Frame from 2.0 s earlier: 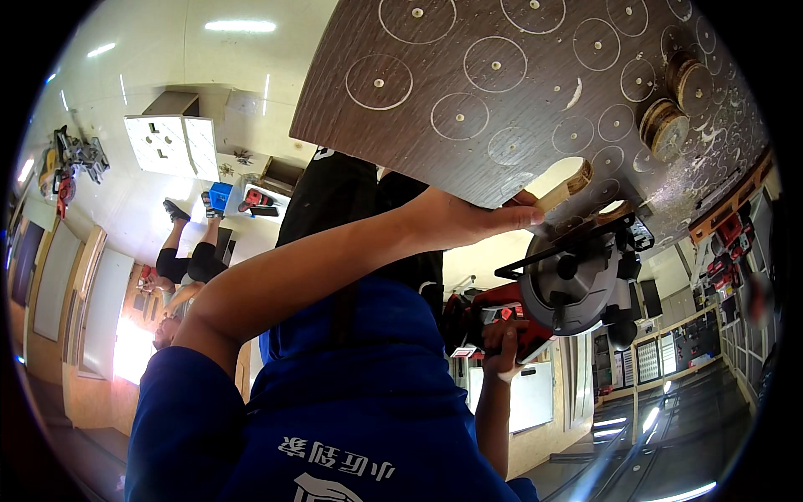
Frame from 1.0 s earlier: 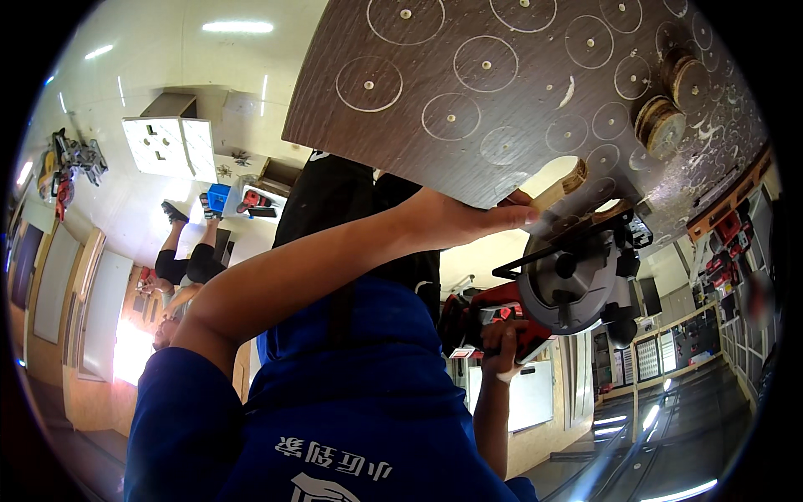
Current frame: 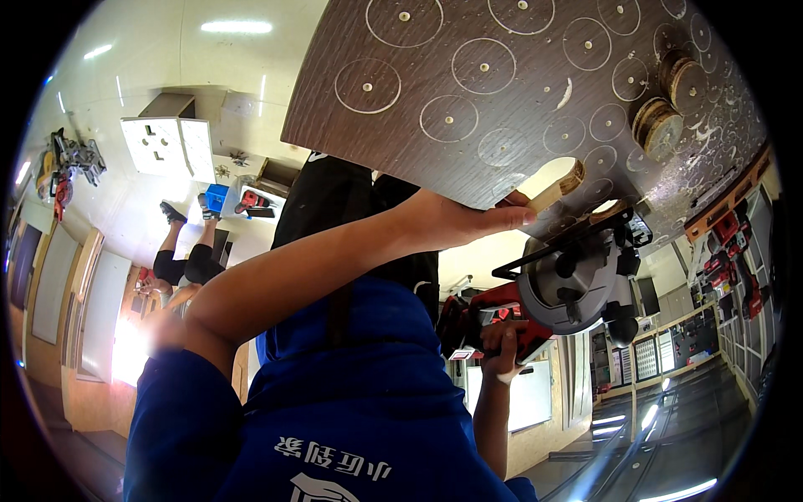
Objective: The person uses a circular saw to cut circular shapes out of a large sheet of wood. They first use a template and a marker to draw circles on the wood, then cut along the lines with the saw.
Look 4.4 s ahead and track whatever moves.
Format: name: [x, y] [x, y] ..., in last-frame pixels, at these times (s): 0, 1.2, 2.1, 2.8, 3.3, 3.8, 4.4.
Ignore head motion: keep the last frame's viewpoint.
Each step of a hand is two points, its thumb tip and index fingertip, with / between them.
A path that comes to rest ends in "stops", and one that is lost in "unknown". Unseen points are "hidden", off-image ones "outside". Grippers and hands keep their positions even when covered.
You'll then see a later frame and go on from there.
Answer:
red and grey cordless circular saw: [556, 291] [560, 290] [558, 288] [550, 281] [552, 280] [543, 272] [531, 259]
left hand: [531, 221]/[524, 214] [533, 222]/[523, 213] [524, 219]/[517, 207] [512, 211]/[503, 201] [513, 213]/[506, 202] [506, 207]/[498, 201] [500, 197]/[486, 199]
right hand: [509, 329]/[504, 334] [511, 328]/[507, 334] [506, 325]/[509, 315] [498, 321]/[504, 322] [498, 319]/[503, 316] [487, 312]/[506, 308] [481, 310]/[489, 301]

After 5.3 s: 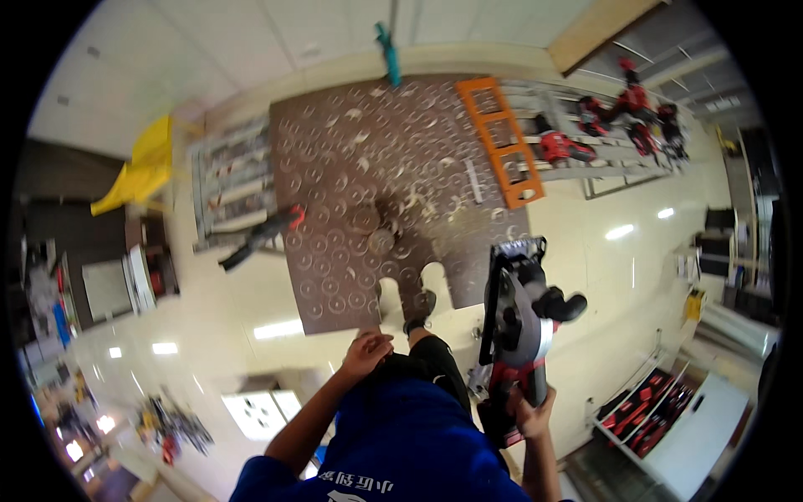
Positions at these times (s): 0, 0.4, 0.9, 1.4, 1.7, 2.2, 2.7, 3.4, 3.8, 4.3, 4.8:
red and grey cordless circular saw: [518, 333] [547, 268] [562, 220] [459, 200] [474, 208] [521, 271] [524, 249] [527, 237] [535, 230] [538, 233] [517, 230]
left hand: [387, 345]/[391, 339] [389, 324]/[391, 316] [444, 344]/[437, 343] [421, 381]/[427, 381] [396, 380]/[396, 378] [360, 381]/[361, 379] [379, 358]/[379, 355] [401, 365]/[399, 365] [396, 362]/[393, 362] [413, 342]/[408, 339] [533, 320]/[529, 288]
right hand: [513, 389]/[516, 393] [545, 323]/[544, 317] [566, 262]/[559, 258] [502, 244]/[494, 227] [498, 255]/[494, 243] [532, 303]/[530, 309] [532, 313]/[533, 300] [552, 297]/[550, 281] [554, 281]/[552, 277] [555, 276]/[555, 271] [538, 281]/[542, 260]

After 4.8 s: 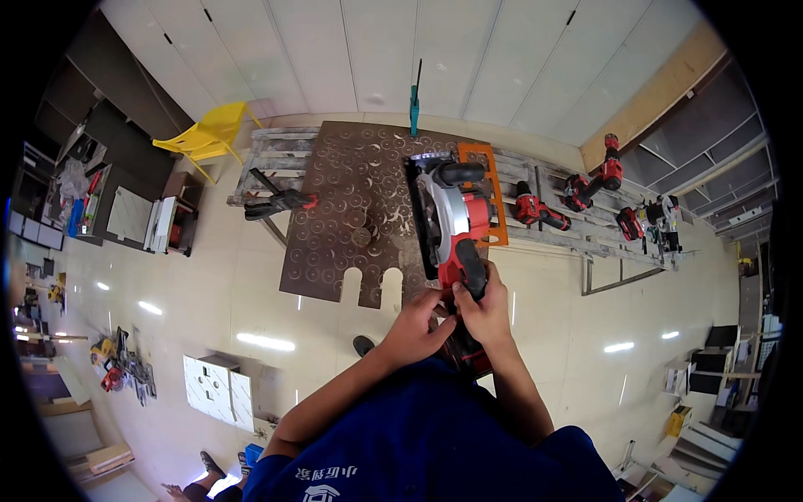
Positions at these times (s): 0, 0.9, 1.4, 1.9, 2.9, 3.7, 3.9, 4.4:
red and grey cordless circular saw: [449, 236] [477, 260] [494, 261] [504, 267] [508, 269] [502, 268] stops
left hand: [452, 320]/[453, 290] [425, 333]/[435, 320] [428, 338]/[438, 325] [446, 346]/[455, 345] stops
right hand: [461, 283]/[469, 269] [532, 280]/[489, 300] [537, 292]/[503, 312] [542, 303]/[510, 322] [554, 302]/[512, 320] [542, 304]/[512, 316] [542, 304]/[514, 314] [547, 300]/[510, 312]

